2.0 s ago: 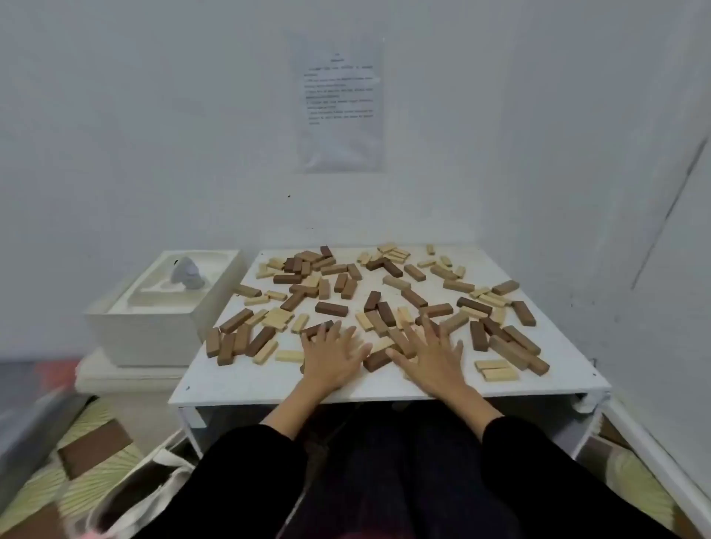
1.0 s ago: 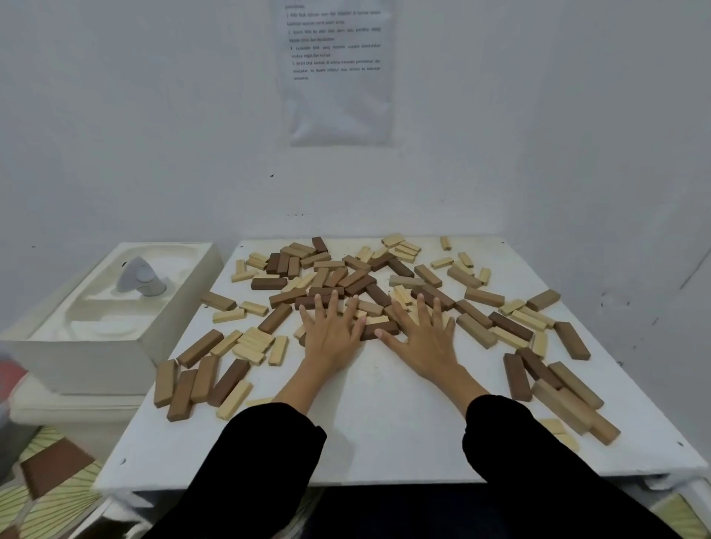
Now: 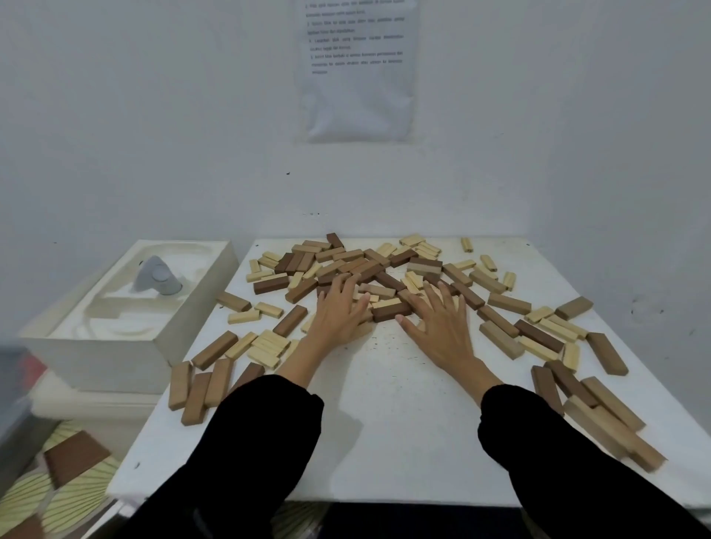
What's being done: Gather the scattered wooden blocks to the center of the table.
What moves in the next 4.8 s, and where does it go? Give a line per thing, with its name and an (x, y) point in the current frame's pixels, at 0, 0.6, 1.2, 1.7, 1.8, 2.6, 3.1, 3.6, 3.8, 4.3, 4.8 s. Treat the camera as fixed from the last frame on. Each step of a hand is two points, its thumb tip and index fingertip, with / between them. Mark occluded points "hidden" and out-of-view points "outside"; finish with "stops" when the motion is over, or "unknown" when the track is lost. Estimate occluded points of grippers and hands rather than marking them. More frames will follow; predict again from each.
pile of wooden blocks: (375, 278) (388, 295) (389, 299) (389, 297) (389, 296) (387, 286) stops
left hand: (366, 291)/(359, 276) (253, 359)/(236, 343) (304, 376)/(270, 339) (308, 357)/(281, 330) (317, 356)/(287, 331) (341, 320)/(312, 298) (341, 317)/(314, 294) (356, 357)/(333, 325) (348, 336)/(329, 302) (345, 310)/(325, 289) (345, 310)/(324, 288)
right hand: (401, 314)/(403, 291) (516, 367)/(515, 345) (515, 385)/(566, 347) (525, 394)/(576, 359) (523, 387)/(576, 352) (458, 324)/(490, 305) (454, 309)/(482, 294) (524, 307)/(561, 295) (522, 308)/(558, 295) (512, 311)/(527, 296) (462, 314)/(485, 292)

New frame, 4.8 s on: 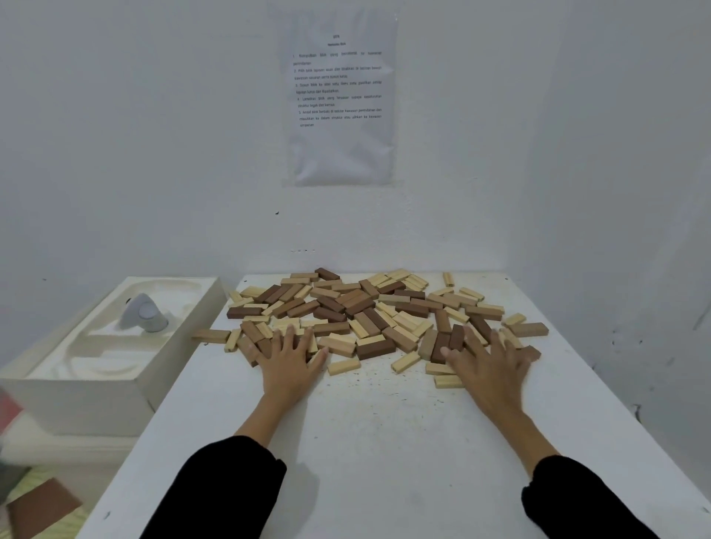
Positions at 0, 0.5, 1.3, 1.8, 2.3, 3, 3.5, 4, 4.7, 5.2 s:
left hand: (328, 347)/(309, 324) (327, 343)/(309, 322) (324, 346)/(308, 326) (325, 345)/(309, 328) (288, 344)/(264, 325) (277, 316)/(256, 308) (310, 323)/(291, 309) (335, 327)/(320, 305) stops
right hand: (442, 350)/(464, 327) (448, 358)/(460, 338) (443, 358)/(440, 343) (443, 354)/(443, 345) (444, 348)/(446, 344) (471, 310)/(487, 316) (437, 381)/(454, 327) (450, 350)/(466, 325) (441, 307)/(453, 301) (451, 305)/(457, 303)

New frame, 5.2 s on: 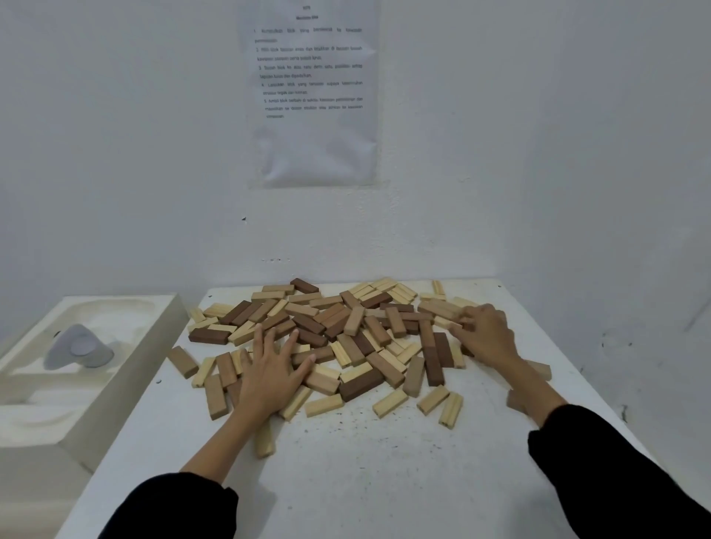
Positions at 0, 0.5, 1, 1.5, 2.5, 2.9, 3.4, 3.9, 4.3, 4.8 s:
pile of wooden blocks: (351, 345) (350, 346) (350, 341) (350, 342) (349, 343) (351, 336) (353, 335) (351, 333) (357, 328) (359, 338)
left hand: (312, 356)/(295, 326) (311, 356)/(296, 328) (287, 345)/(285, 330) (241, 367)/(233, 349) (279, 425)/(268, 359) (281, 423)/(270, 369) (282, 422)/(265, 361) (311, 376)/(292, 316) (343, 332)/(325, 300) (285, 454)/(269, 362)
right hand: (445, 324)/(450, 321) (488, 385)/(490, 367) (392, 313)/(394, 306) (269, 456)/(280, 370) (294, 398)/(306, 372) (300, 317)/(316, 307) (321, 313)/(331, 296) (356, 337)/(361, 313) (377, 342)/(379, 319) (388, 437)/(409, 349)

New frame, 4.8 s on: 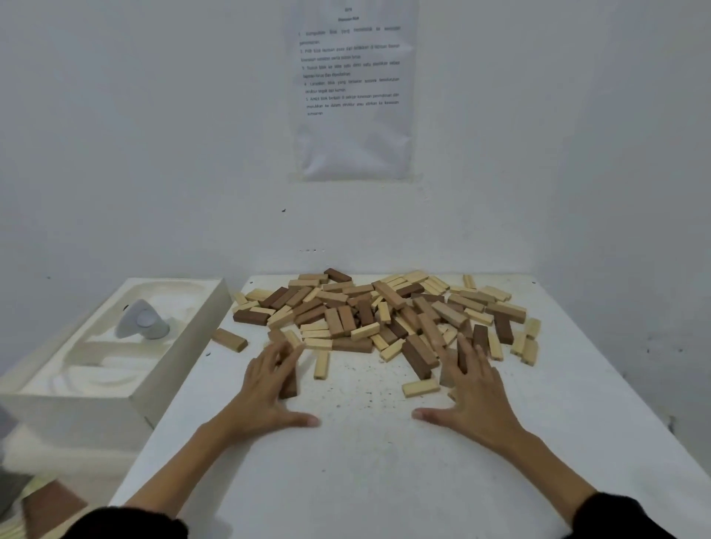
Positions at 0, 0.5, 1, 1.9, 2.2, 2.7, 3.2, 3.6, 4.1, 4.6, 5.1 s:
pile of wooden blocks: (389, 322) (390, 318) (386, 314) (385, 309) (389, 310) (391, 308) (389, 312) (384, 309) stops
left hand: (318, 423)/(305, 341) (350, 378)/(331, 337) (353, 358)/(341, 341) (281, 316)/(279, 308) (272, 325)/(259, 314) (294, 308)/(271, 288) (325, 280)/(314, 267) (273, 288)/(249, 280) (293, 289)/(261, 286) (296, 283)/(280, 285) (328, 263)/(316, 264)
right hand: (415, 415)/(437, 336) (395, 382)/(411, 346) (384, 362)/(412, 343) (323, 380)/(321, 341) (331, 367)/(329, 346) (332, 335)/(337, 325) (389, 278)/(395, 279) (394, 281)/(397, 281) (389, 287)/(395, 282) stops

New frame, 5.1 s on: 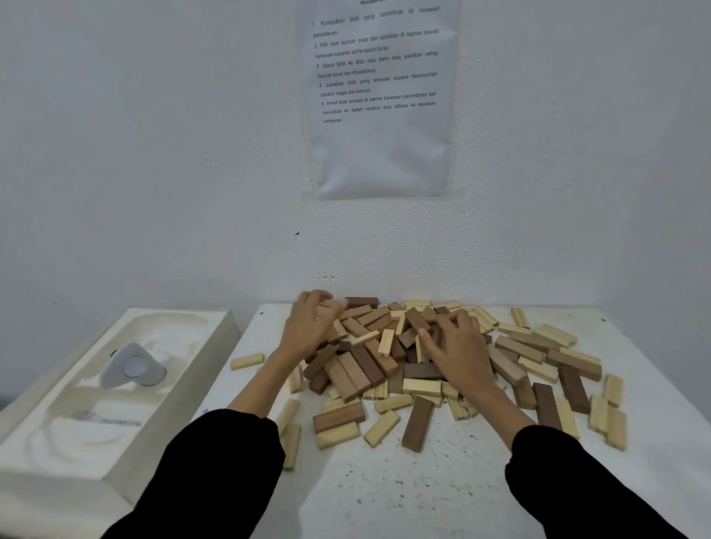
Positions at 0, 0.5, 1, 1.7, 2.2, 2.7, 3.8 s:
pile of wooden blocks: (413, 358) (413, 357) (414, 358) (424, 362) (432, 359) (432, 362) (432, 355)
left hand: (347, 301)/(333, 297) (318, 339)/(307, 312) (307, 320)/(304, 306) (358, 425)/(334, 343) (383, 335)/(367, 306) (297, 380)/(286, 363) (263, 351)/(256, 352)
right hand: (424, 330)/(431, 318) (423, 330)/(432, 319) (423, 328)/(430, 317) (450, 340)/(448, 326) (430, 381)/(433, 363) (566, 371)/(578, 363) (404, 432)/(412, 398)

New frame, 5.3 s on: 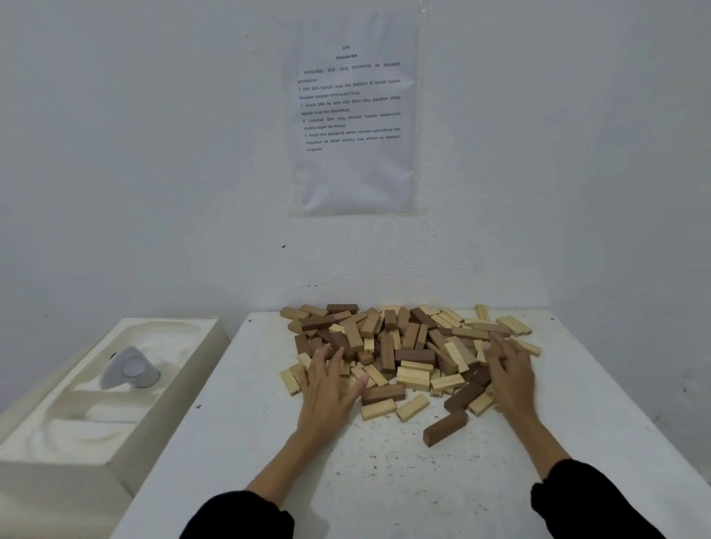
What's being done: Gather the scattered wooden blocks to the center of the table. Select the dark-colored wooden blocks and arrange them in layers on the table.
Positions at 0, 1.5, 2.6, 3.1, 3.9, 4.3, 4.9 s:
dark brown wooden block: (446, 428) (446, 428) (429, 419) (357, 479) (357, 493) (363, 498) (363, 496)
dark brown wooden block: (464, 397) (464, 397) (464, 397) (449, 404) (387, 499) stops
left hand: (365, 375)/(342, 346) (377, 430)/(360, 392) (432, 424)/(433, 404) (358, 472)/(361, 435) (359, 526)/(365, 435) outside/(369, 437) (380, 536)/(372, 450)
right hand: (485, 344)/(489, 333) (486, 444)/(480, 422) (487, 476)/(495, 431) (437, 423)/(462, 405) (382, 535)/(392, 464) (405, 429)/(403, 406) (397, 394)/(395, 382)

